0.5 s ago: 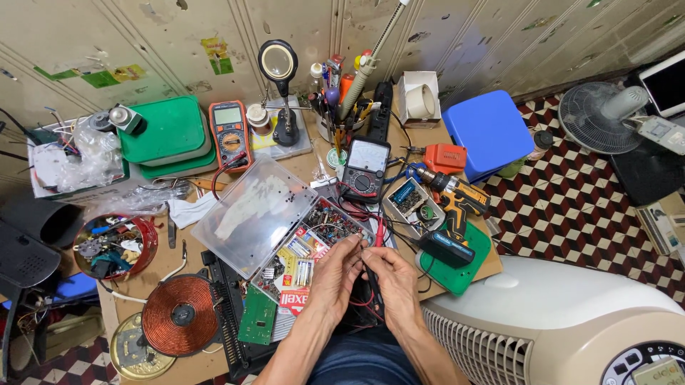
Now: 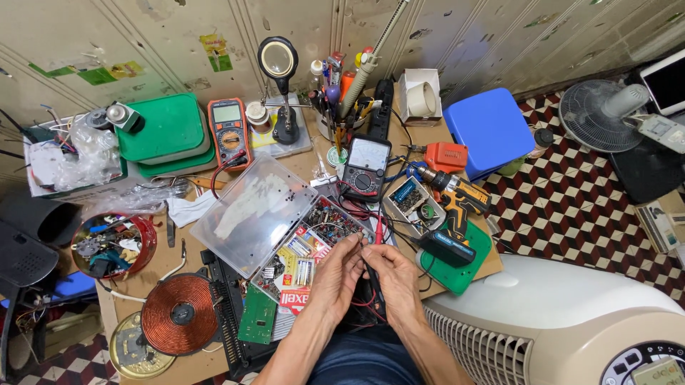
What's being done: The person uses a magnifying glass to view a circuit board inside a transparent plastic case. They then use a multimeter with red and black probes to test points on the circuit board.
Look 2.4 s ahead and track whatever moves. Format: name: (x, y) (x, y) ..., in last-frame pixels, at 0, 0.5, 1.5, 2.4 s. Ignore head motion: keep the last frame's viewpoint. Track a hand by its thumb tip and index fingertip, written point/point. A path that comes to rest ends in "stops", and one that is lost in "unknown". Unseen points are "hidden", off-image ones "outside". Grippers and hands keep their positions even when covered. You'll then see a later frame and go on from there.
red multimeter probe: (379, 232) (379, 232) (367, 229) (361, 237)
right hand: (367, 252)/(364, 250) (368, 252)/(363, 251) (364, 235)/(359, 236) (367, 236)/(357, 235)

